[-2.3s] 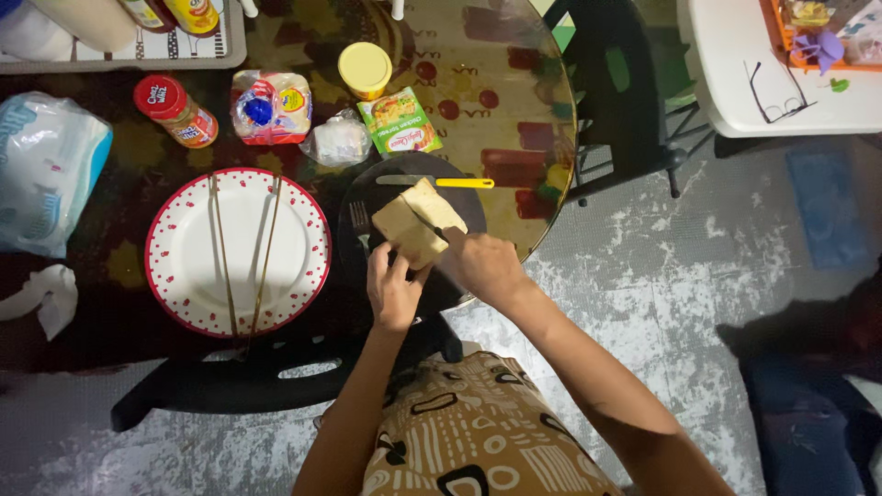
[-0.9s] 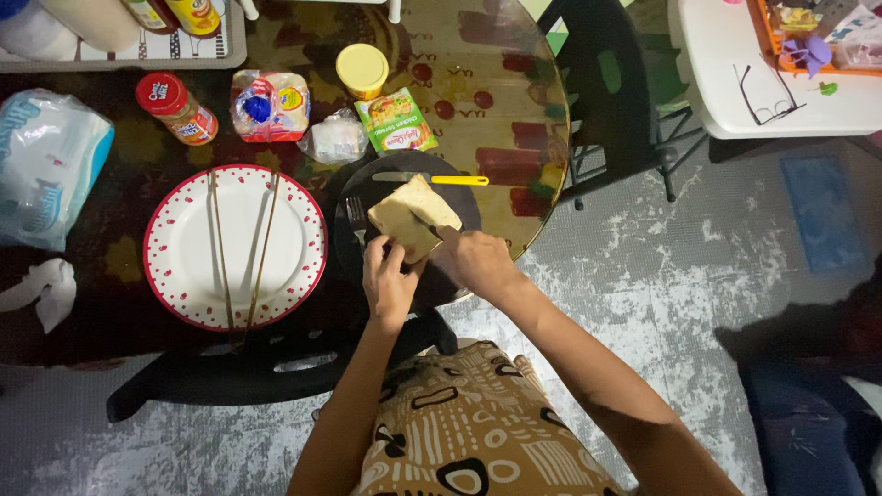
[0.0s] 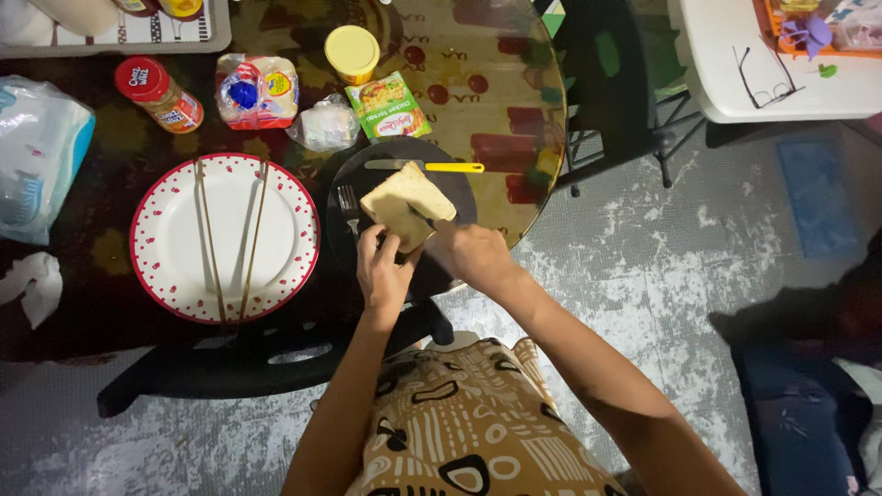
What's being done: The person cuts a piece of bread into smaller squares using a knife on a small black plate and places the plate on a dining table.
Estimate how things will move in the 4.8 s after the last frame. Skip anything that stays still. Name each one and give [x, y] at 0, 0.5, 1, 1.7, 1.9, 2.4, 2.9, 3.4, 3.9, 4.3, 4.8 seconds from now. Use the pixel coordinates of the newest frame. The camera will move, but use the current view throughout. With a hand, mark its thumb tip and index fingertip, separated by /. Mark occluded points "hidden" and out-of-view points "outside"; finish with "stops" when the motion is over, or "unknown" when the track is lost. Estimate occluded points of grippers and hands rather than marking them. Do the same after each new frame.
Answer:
left hand: [420, 248]/[400, 240] [419, 251]/[398, 232] [421, 250]/[399, 236] [418, 250]/[398, 235] [418, 250]/[397, 233] [417, 254]/[390, 235] [418, 257]/[347, 200] [422, 248]/[357, 201] stops

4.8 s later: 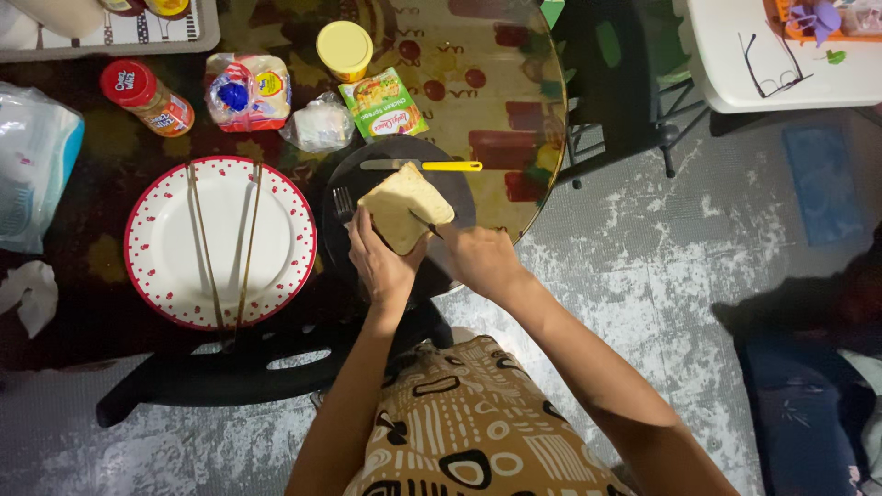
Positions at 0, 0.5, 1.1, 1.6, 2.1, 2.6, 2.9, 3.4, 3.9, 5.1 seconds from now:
black-handled kitchen knife: [430, 227] [434, 230] [430, 226] [430, 231] [433, 227] [434, 233] [439, 238] [437, 243] [435, 247] [437, 255]
right hand: [440, 251]/[449, 234] [446, 253]/[454, 242] [426, 242]/[449, 239] [441, 251]/[449, 244] [438, 242]/[449, 236] [443, 248]/[447, 238] [464, 256]/[457, 240] [459, 268]/[452, 246] [458, 279]/[452, 254] [459, 285]/[455, 262]

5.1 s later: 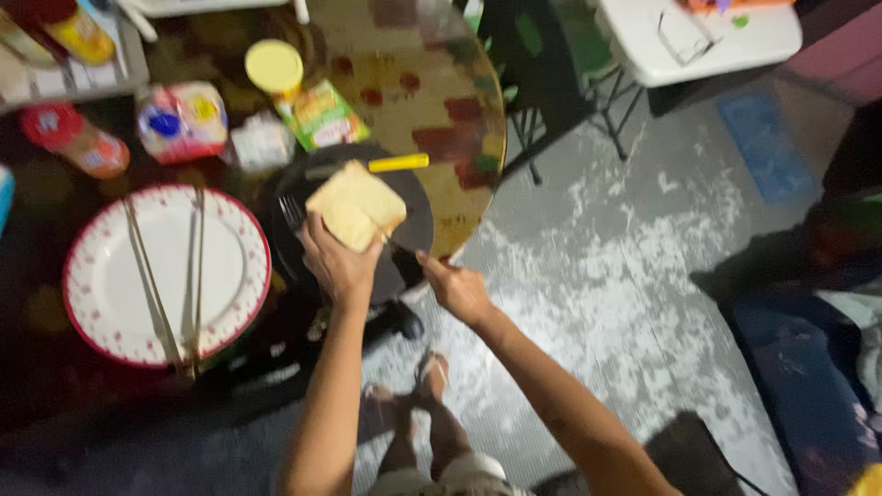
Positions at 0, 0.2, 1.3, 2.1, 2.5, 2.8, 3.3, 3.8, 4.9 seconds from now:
black-handled kitchen knife: [402, 249] [402, 246] [404, 234] [397, 234] [390, 230] [402, 246] [402, 238] [385, 225] [408, 254]
left hand: [378, 233]/[313, 208] [382, 227]/[319, 203] [383, 231]/[315, 205] [380, 234]/[336, 214] [377, 234]/[337, 217] [377, 234]/[335, 217] [378, 239]/[335, 213] [378, 242]/[342, 222] [378, 246]/[334, 220]
right hand: [428, 274]/[421, 253] [439, 276]/[421, 253] [448, 275]/[440, 255] [424, 258]/[415, 236] [412, 253]/[399, 229] [440, 281]/[432, 258] [434, 269]/[427, 250] [402, 244]/[394, 221] [441, 284]/[436, 266]

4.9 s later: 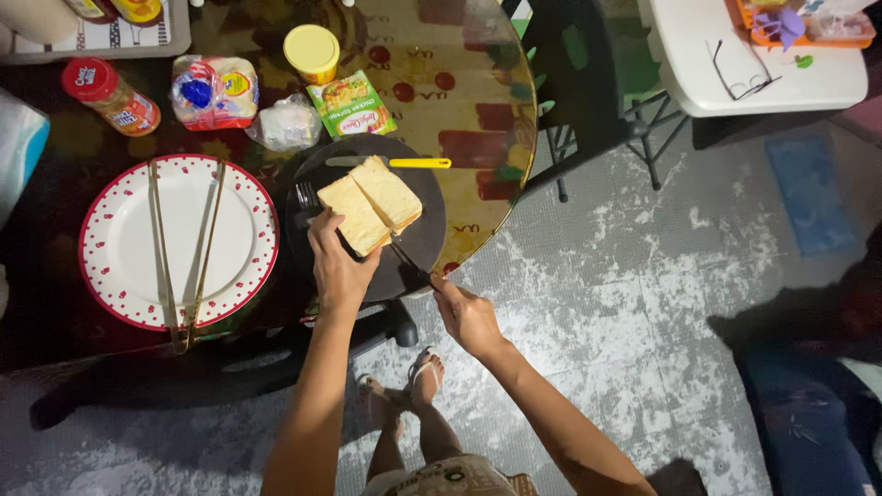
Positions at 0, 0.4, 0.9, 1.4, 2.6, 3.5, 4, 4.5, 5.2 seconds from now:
black-handled kitchen knife: [409, 260] [412, 263] [401, 248] [394, 234] [406, 248] stops
metal fork: [306, 204] [306, 204] [306, 204] [306, 204] [311, 215] [145, 216] [37, 218] [58, 214] [44, 228]
left hand: [380, 247]/[339, 214] [378, 252]/[338, 213] [378, 257]/[342, 215] [380, 257]/[341, 215] [327, 238]/[308, 236] [107, 226]/[109, 200] [33, 242]/[41, 221] [53, 238]/[55, 214] [36, 273]/[3, 231]
right hand: [437, 297]/[435, 278] [439, 296]/[438, 280] [427, 282]/[427, 262] [410, 264]/[409, 241] [430, 274]/[427, 254] [422, 273]/[423, 251] [414, 265]/[416, 244] [407, 270]/[412, 251] [432, 272]/[426, 257]

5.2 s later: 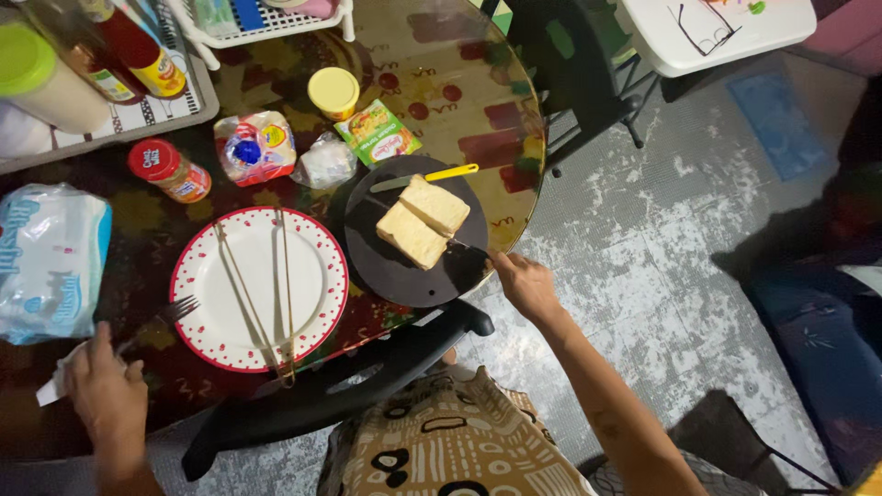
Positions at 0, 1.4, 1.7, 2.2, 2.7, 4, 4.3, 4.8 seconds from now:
black-handled kitchen knife: [467, 248] [457, 286] [462, 281] [469, 275] [513, 302] [475, 272] [485, 271] [466, 268]
white bread sandwich: [422, 222] [422, 222] [412, 225] [414, 228] [424, 246] [414, 242] stops
left hand: [142, 367]/[107, 336] [374, 249]/[363, 220] [372, 246]/[362, 218] [384, 257]/[370, 240] [406, 295]/[384, 286] [400, 288]/[372, 265] stops
right hand: [501, 266]/[492, 254] [510, 308]/[500, 292] [505, 302]/[496, 287] [513, 302]/[507, 286] [551, 327]/[543, 309] [505, 294]/[504, 293] [509, 293]/[514, 285] [497, 308]/[498, 288]

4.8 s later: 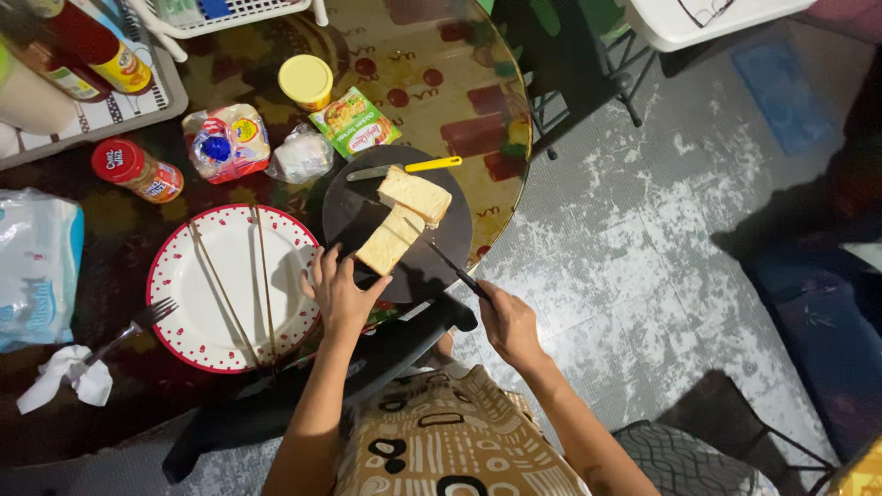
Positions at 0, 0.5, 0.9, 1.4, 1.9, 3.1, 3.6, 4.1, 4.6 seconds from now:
black-handled kitchen knife: [449, 263] [435, 264] [426, 259] [424, 260] [422, 261] [415, 261] [413, 257] [417, 263] [428, 267]
left hand: [389, 280]/[355, 260] [391, 280]/[357, 262] [395, 282]/[346, 249] [400, 271]/[383, 258] [399, 272]/[393, 259] [396, 267]/[391, 267] stops
right hand: [481, 303]/[482, 284] [468, 294]/[461, 273] [464, 290]/[454, 270] [465, 290]/[453, 270] [463, 291]/[450, 268] [452, 289]/[441, 267] [449, 290]/[439, 267] [460, 295]/[444, 270] [471, 297]/[457, 279]

